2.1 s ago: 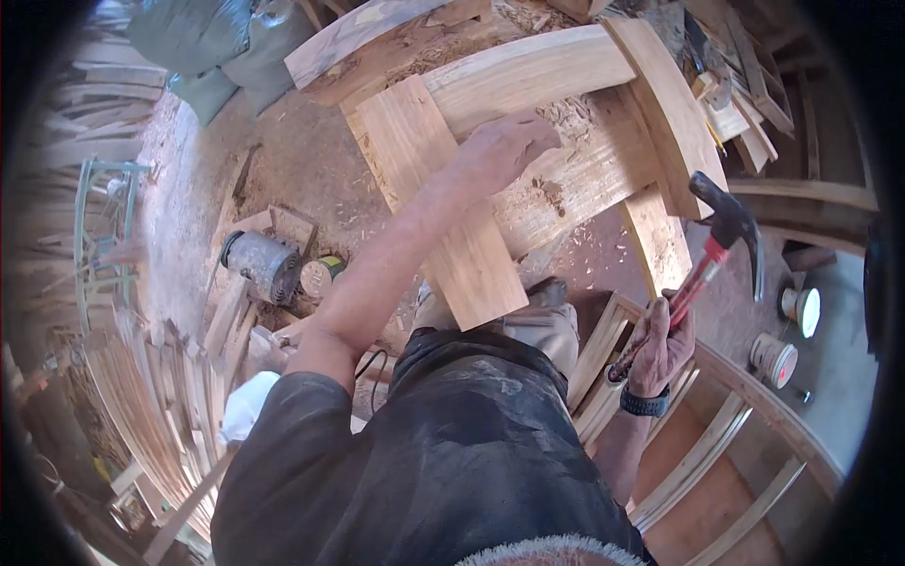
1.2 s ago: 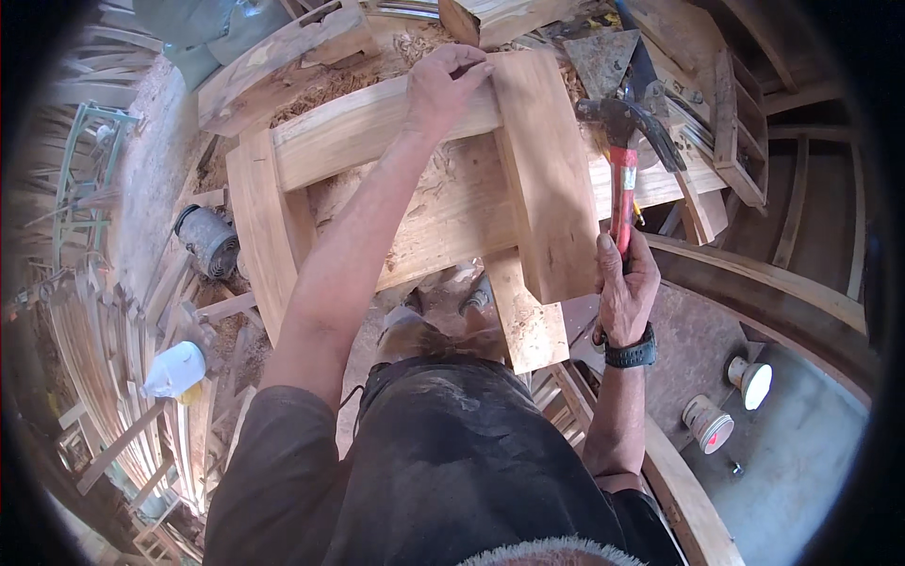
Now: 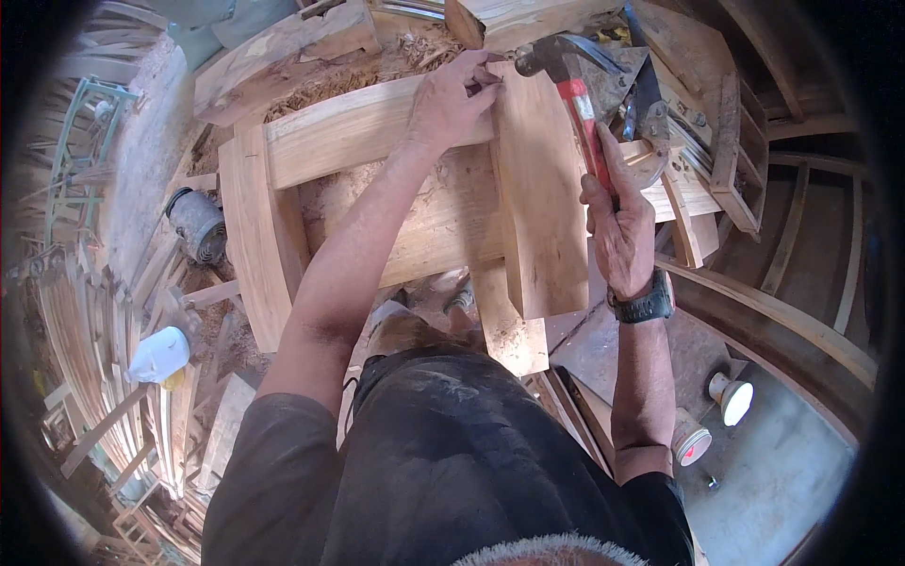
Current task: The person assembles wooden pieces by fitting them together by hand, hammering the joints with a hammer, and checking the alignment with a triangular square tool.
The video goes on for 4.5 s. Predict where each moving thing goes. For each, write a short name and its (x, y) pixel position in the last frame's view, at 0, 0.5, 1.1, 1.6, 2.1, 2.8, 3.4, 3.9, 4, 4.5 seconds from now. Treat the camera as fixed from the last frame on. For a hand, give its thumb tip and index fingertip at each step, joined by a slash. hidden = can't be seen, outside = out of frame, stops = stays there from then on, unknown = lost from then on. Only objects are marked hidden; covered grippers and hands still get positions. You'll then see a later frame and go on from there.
red-handled claw hammer: (584, 119) (580, 97) (575, 99) (562, 105) (619, 111) (616, 152) (610, 153) (612, 151) (616, 151) (597, 104)
left hand: (499, 84)/(491, 56) (495, 86)/(487, 47) (505, 92)/(494, 49) (520, 129)/(485, 45) (514, 125)/(490, 57) (512, 116)/(478, 43) (518, 111)/(457, 67) (515, 108)/(455, 68) (517, 108)/(462, 63) (513, 103)/(483, 53)
right hand: (588, 177)/(602, 127) (587, 158)/(590, 104) (587, 156)/(593, 104) (580, 166)/(582, 114) (617, 149)/(626, 118) (618, 170)/(618, 148) (607, 175)/(609, 150) (614, 175)/(612, 150) (618, 175)/(617, 149) (604, 153)/(614, 104)

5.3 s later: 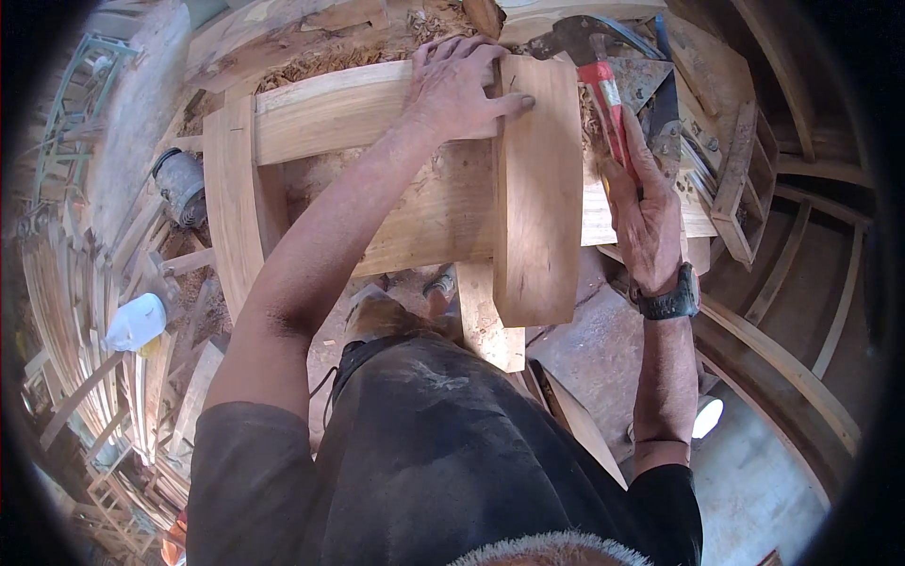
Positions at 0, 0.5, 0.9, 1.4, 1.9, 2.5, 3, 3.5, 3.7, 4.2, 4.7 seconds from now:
red-handled claw hammer: (608, 103) (602, 104) (588, 105) (616, 92) (575, 102) (575, 107) (612, 90) (583, 100) (569, 104) (571, 101) (670, 129)
right hand: (611, 161)/(628, 105) (606, 163)/(623, 108) (599, 165)/(609, 106) (605, 159)/(630, 97) (594, 165)/(599, 105) (604, 161)/(619, 100) (603, 157)/(620, 98) (590, 163)/(600, 104) (590, 166)/(596, 109) (593, 164)/(599, 106) (656, 175)/(677, 141)

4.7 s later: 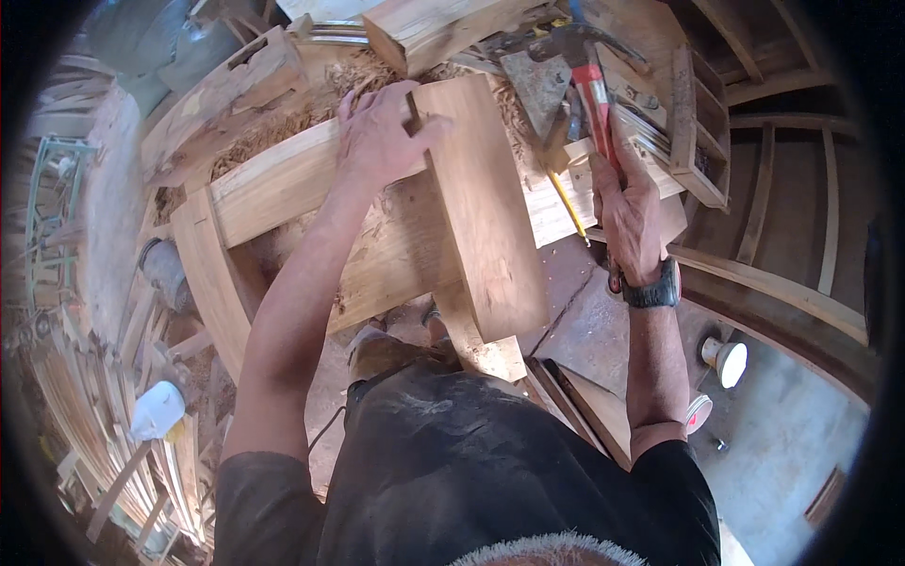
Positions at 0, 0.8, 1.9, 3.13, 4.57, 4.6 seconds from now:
red-handled claw hammer: (597, 105) (495, 118) (520, 131) (541, 165) (357, 275) (359, 273)
left hand: (449, 124)/(411, 79) (460, 147)/(418, 79) (447, 141)/(411, 78) (407, 254)/(368, 219) (274, 309)/(266, 284) (274, 307)/(266, 284)
right hand: (595, 155)/(609, 114) (528, 172)/(518, 118) (535, 194)/(547, 138) (527, 201)/(541, 155) (343, 314)/(365, 318) (340, 312)/(362, 316)

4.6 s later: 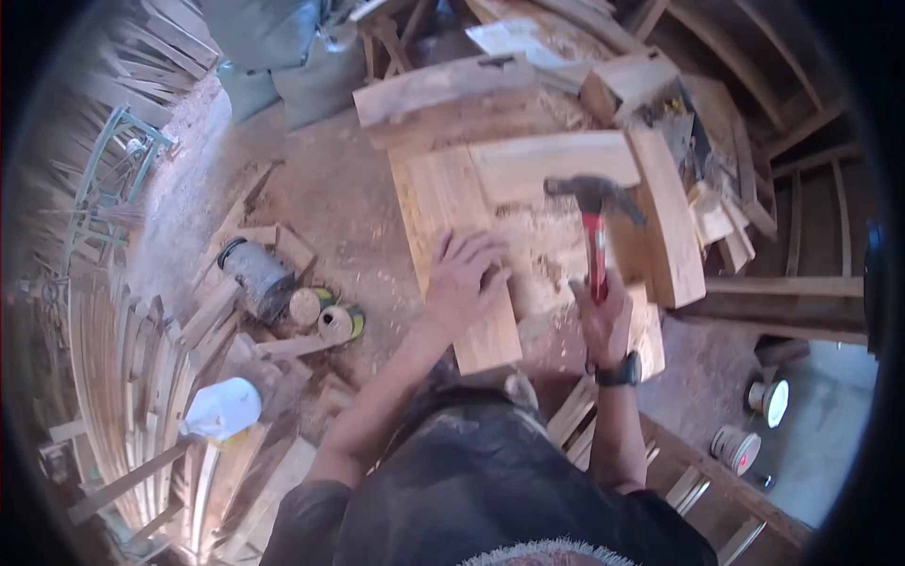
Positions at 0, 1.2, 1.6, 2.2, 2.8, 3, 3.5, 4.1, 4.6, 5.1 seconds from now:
red-handled claw hammer: (595, 245) (579, 328) (581, 347) (578, 368) (592, 382) (608, 406) (655, 412) (678, 352) (708, 288) (705, 238)
small metal nail: hidden hidden hidden hidden hidden hidden hidden hidden (577, 209) (601, 155)
left hand: (502, 276)/(499, 253) (509, 161)/(523, 156) (501, 173)/(510, 169) (525, 152)/(532, 145) (568, 236)/(572, 231) (574, 236)/(577, 233) (550, 224)/(554, 217) (562, 254)/(560, 239) (588, 214)/(583, 209) (613, 155)/(605, 150)
right hand: (573, 279)/(588, 284) (536, 342)/(550, 358) (539, 356)/(549, 376) (534, 374)/(546, 390) (559, 388)/(564, 401) (576, 418)/(581, 427) (624, 428)/(627, 435) (650, 372)/(655, 385) (689, 313)/(694, 324) (696, 272)/(700, 272)

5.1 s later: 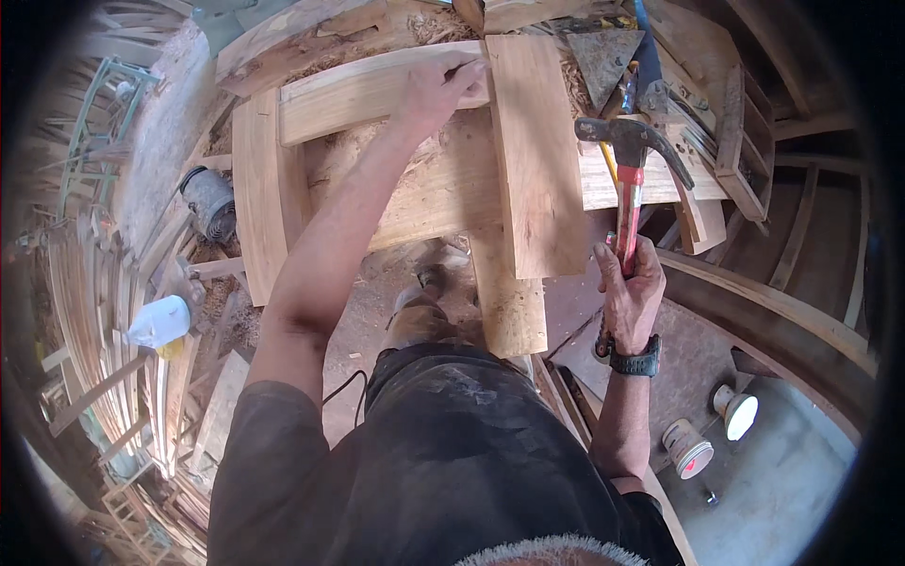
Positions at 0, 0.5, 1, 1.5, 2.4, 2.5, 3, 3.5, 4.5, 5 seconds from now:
red-handled claw hammer: (629, 198) (631, 187) (622, 148) (597, 110) (564, 82) (562, 84) (581, 78) (581, 79) (720, 135) (726, 172)
small metal nail: (464, 65) (466, 46) (501, 68) stops
left hand: (481, 64)/(483, 59) (479, 45)/(481, 39) (501, 70)/(501, 62) (504, 70)/(506, 62) (505, 81)/(492, 34) (505, 80)/(492, 32) (498, 81)/(474, 32) (520, 112)/(467, 55) (620, 102)/(600, 55) (600, 81)/(572, 49)
right hand: (600, 244)/(611, 246) (607, 234)/(618, 235) (606, 198)/(612, 185) (595, 161)/(616, 117) (582, 138)/(588, 80) (584, 141)/(584, 84) (590, 137)/(599, 82) (587, 139)/(596, 84) (702, 172)/(717, 152) (716, 204)/(728, 185)

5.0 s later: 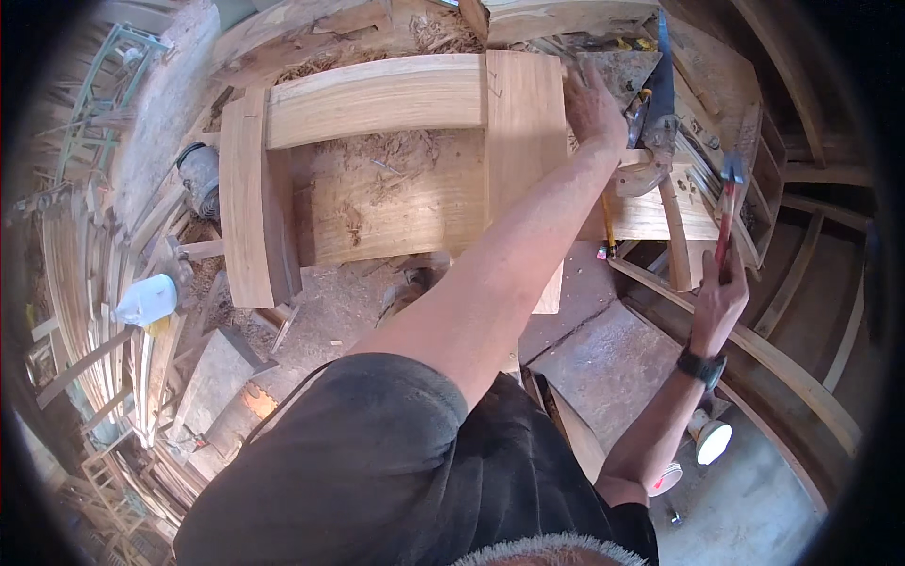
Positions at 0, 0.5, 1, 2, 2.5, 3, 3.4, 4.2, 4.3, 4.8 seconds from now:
red-handled claw hammer: (725, 219) (702, 161) (689, 153) (677, 175) stops
triangular metal square: (626, 71) (634, 80) (583, 83) (385, 226) (385, 205) (411, 181) (409, 178) (435, 171) stops
left hand: (607, 101)/(583, 64) (613, 92)/(584, 71) (604, 86)/(603, 79) (407, 192)/(433, 160) (416, 146)/(427, 138) (433, 132)/(438, 128) (430, 132)/(437, 126) (428, 133)/(429, 123) (428, 133)/(430, 122) (427, 132)/(434, 128)
right hand: (709, 250)/(726, 230) (694, 180)/(708, 161) (675, 175)/(684, 153) (460, 245)/(472, 201) (474, 237)/(484, 196) (526, 253)/(560, 205) (508, 253)/(563, 202) (488, 279)/(541, 208) stops

